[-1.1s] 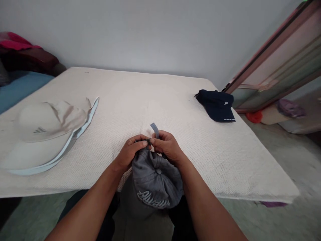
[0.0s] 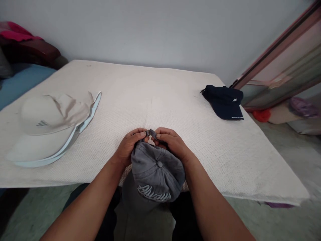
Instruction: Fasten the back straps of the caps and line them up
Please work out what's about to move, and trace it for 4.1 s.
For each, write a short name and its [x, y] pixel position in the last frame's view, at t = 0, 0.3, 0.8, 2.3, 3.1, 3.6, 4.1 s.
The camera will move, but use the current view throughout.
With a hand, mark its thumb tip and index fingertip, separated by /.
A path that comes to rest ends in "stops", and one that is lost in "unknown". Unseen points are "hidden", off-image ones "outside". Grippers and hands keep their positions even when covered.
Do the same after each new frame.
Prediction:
gray cap with white lettering: [155, 175] [156, 175] [156, 176] [156, 177] [157, 180] [157, 182] [160, 186]
left hand: [147, 133]/[148, 134] [146, 133]/[148, 134] [148, 134]/[148, 135] [148, 135]/[148, 137] [150, 138]/[149, 142] [152, 141]/[150, 145] [154, 144]/[152, 146]
right hand: [156, 136]/[155, 139] [159, 136]/[158, 138] [155, 133]/[155, 139] [153, 135]/[155, 138] [155, 142]/[155, 144] [155, 144]/[151, 137] [156, 146]/[154, 143]

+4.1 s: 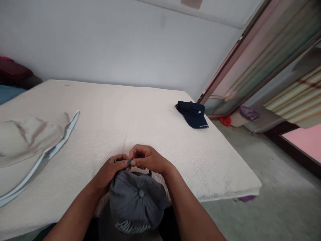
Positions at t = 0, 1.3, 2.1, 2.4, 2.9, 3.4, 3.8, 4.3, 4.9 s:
gray cap with white lettering: [136, 204] [120, 216] [125, 217] [126, 215] [126, 214] [128, 213] [129, 214] [130, 211] [131, 211]
left hand: [131, 161]/[130, 163] [115, 173]/[113, 174] [120, 172]/[118, 174] [122, 172]/[121, 174] [122, 171]/[118, 168] [123, 171]/[123, 169] [124, 174]/[122, 175] [125, 174]/[123, 176] [125, 174]/[125, 176]
right hand: [131, 163]/[131, 159] [117, 170]/[117, 169] [121, 171]/[120, 169] [123, 170]/[121, 168] [122, 170]/[122, 167] [123, 170]/[123, 166] [127, 173]/[122, 168] [131, 174]/[123, 170] [131, 175]/[127, 170]

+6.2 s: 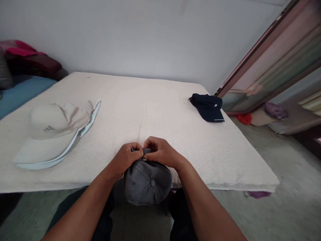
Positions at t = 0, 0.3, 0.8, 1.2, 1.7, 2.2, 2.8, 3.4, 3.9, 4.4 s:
gray cap with white lettering: [148, 181] [148, 181] [148, 182] [148, 181] [148, 180] [146, 182] [147, 181] [144, 178] [144, 172] [124, 152]
left hand: [142, 155]/[141, 156] [142, 155]/[140, 156] [143, 155]/[141, 155] [138, 153]/[137, 153] [135, 152]/[135, 152] [144, 149]/[140, 151] [141, 150]/[137, 147] [137, 146]/[140, 149] [135, 140]/[140, 144] [109, 122]/[122, 119]
right hand: [145, 157]/[145, 150] [145, 157]/[144, 150] [146, 157]/[147, 150] [146, 154]/[149, 147] [147, 154]/[149, 147] [145, 157]/[145, 150] [148, 152]/[148, 152] [151, 143]/[152, 143] [160, 135]/[160, 134] [154, 144]/[150, 140]

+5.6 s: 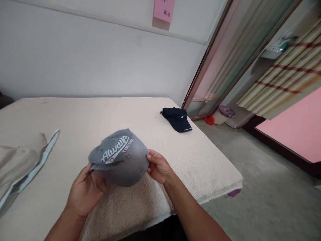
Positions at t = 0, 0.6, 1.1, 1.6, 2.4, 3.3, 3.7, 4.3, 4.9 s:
gray cap with white lettering: [119, 158] [153, 120] [154, 124] stops
beige cap with striped logo: [18, 167] [18, 167] [18, 167] [18, 167] [18, 167] outside [90, 153] [104, 211] [95, 229]
left hand: [95, 165]/[101, 156] [103, 167]/[108, 162] [95, 170]/[94, 167] outside outside outside [73, 202]/[79, 194] [39, 196]/[63, 191] [55, 212]/[58, 189]
right hand: [147, 154]/[145, 154] [167, 121]/[166, 121] [169, 135]/[170, 135] [140, 162]/[143, 157] [124, 162]/[127, 158] [110, 164]/[113, 162] [118, 149]/[102, 155] [127, 164]/[117, 164] [114, 208]/[106, 200]

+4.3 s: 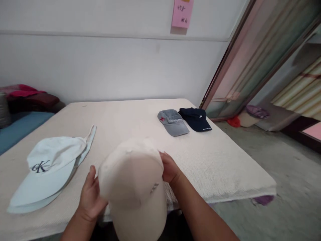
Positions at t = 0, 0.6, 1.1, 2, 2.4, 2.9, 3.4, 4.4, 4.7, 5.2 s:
beige cap with striped logo: [134, 187] [131, 197] [138, 201] [136, 208] [135, 210] [135, 212] stops
left hand: [97, 165]/[109, 166] [107, 177]/[107, 163] [125, 176]/[127, 171] [126, 172]/[131, 172] [130, 172]/[133, 173] [131, 173]/[134, 172] [130, 175]/[133, 177] [134, 180]/[137, 180] [133, 180]/[134, 180] [132, 176]/[133, 179]
right hand: [155, 150]/[146, 150] [147, 179]/[140, 175] [154, 152]/[152, 149] [142, 159]/[146, 162] [140, 165]/[144, 169] [140, 167]/[141, 171] [140, 172]/[140, 176] [140, 174]/[143, 177] stops

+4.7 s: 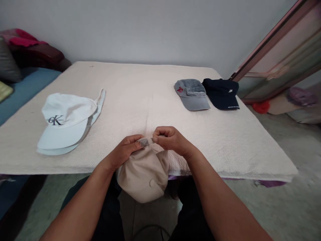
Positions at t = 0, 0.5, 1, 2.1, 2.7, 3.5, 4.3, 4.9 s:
left hand: [145, 144]/[147, 145] [145, 141]/[145, 144] [147, 144]/[148, 148] [149, 144]/[152, 144] [150, 150]/[150, 146] [153, 150]/[154, 145] [150, 147]/[154, 145] [147, 142]/[153, 147]
right hand: [153, 139]/[157, 142] [152, 138]/[156, 141] [151, 141]/[154, 144] [150, 139]/[149, 137] [153, 141]/[155, 143] [148, 145]/[148, 141] [150, 143]/[149, 141] [151, 141]/[150, 138]

